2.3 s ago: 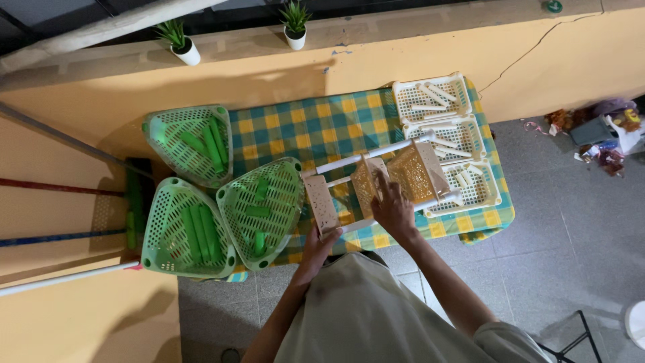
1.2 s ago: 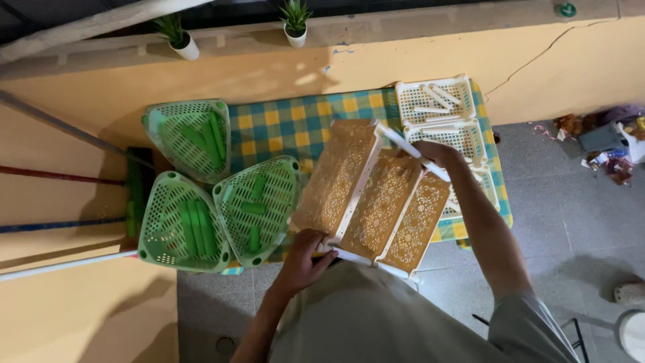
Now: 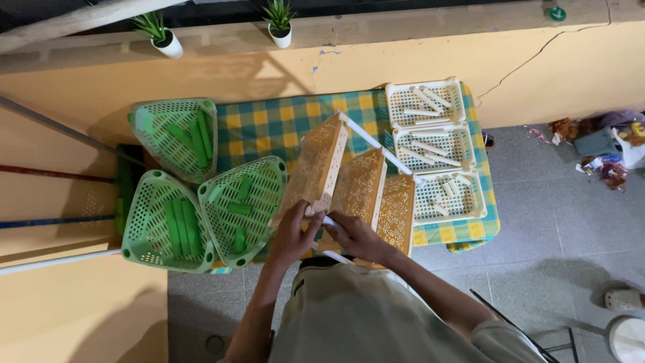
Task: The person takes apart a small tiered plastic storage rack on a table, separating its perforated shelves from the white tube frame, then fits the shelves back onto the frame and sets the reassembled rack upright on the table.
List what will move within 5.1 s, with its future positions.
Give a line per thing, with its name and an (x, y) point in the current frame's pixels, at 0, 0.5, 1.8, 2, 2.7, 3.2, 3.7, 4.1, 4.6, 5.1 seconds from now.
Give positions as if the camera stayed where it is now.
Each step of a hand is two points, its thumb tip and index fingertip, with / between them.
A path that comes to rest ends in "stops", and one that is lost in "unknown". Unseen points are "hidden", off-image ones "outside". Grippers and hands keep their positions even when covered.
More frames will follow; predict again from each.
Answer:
tan tiered rack with white tubes: (371, 207) (376, 205) (382, 209) (383, 210) (380, 226) (386, 228) (390, 234) (390, 234) (378, 231) (337, 191)
tan perforated shelf tray: (314, 169) (319, 169) (328, 173) (330, 175) (359, 161) (364, 164) (379, 170) (384, 157) (375, 151) (368, 152)
left hand: (321, 212)/(315, 214) (321, 212)/(317, 218) (319, 228)/(325, 215) (326, 233)/(334, 217) (325, 228)/(312, 198) (334, 224)/(325, 198) (348, 230)/(324, 199) (357, 233)/(359, 237) (352, 229)/(348, 241) (333, 224)/(329, 236)
right hand: (328, 226)/(324, 222) (325, 221)/(325, 216) (335, 224)/(345, 225) (339, 226)/(351, 228) (404, 189)/(398, 210) (421, 187)/(406, 217) (431, 198)/(420, 209) (432, 204)/(421, 212) (434, 209)/(423, 207) (404, 208)/(402, 218)

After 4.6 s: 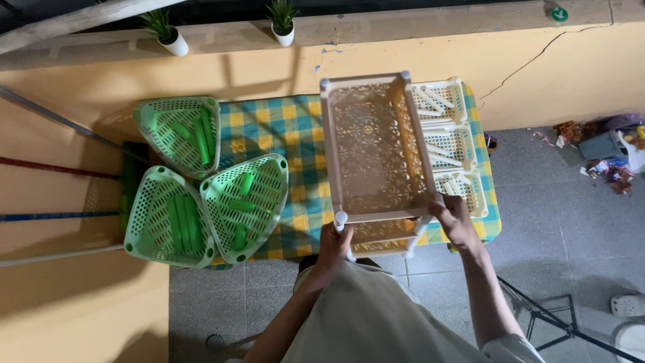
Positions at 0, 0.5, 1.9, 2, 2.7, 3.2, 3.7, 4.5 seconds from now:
tan tiered rack with white tubes: (378, 228) (337, 188) (341, 192) (342, 187) (335, 197) (336, 201) (336, 207) (337, 220)
tan perforated shelf tray: (376, 148) (369, 151) (327, 203) (327, 207) (429, 115) (410, 97) (357, 110) (336, 111)
left hand: (352, 226)/(347, 239) (333, 221)/(328, 233) (328, 245)/(316, 225) (322, 240)/(312, 224) (307, 230)/(305, 228) (321, 239)/(309, 239) (321, 245)/(318, 244) (321, 257)/(316, 257)
right hand: (433, 206)/(423, 205) (404, 206)/(402, 217) (392, 232)/(391, 221) (392, 231)/(387, 230) (497, 133)/(497, 121) (459, 97)/(464, 94) (386, 89)/(390, 89) (364, 93)/(371, 77)

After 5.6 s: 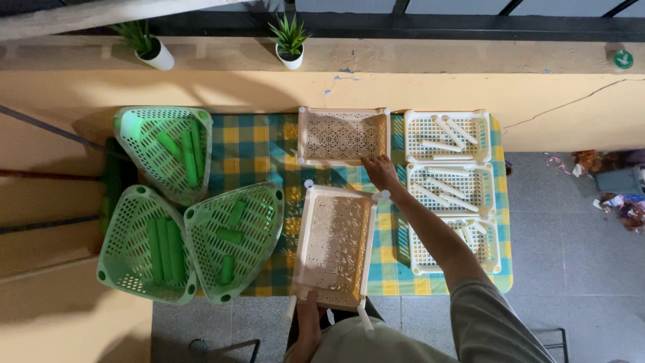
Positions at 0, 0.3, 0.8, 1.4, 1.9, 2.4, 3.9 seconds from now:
tan tiered rack with white tubes: (336, 247) (335, 243) (334, 234) (332, 237) (350, 242) (349, 223) (336, 217)
left hand: (312, 292)/(310, 287) (314, 286)/(311, 281) (301, 285)/(303, 275) (301, 236)/(309, 237) (311, 258)/(313, 247) (329, 248)/(322, 216) (340, 258)/(332, 240)
right hand: (364, 162)/(356, 153) (374, 169)/(373, 159) (390, 244)/(371, 245) (348, 251)/(357, 235) (378, 263)/(377, 248) (386, 235)/(388, 233) (370, 211)/(372, 205)

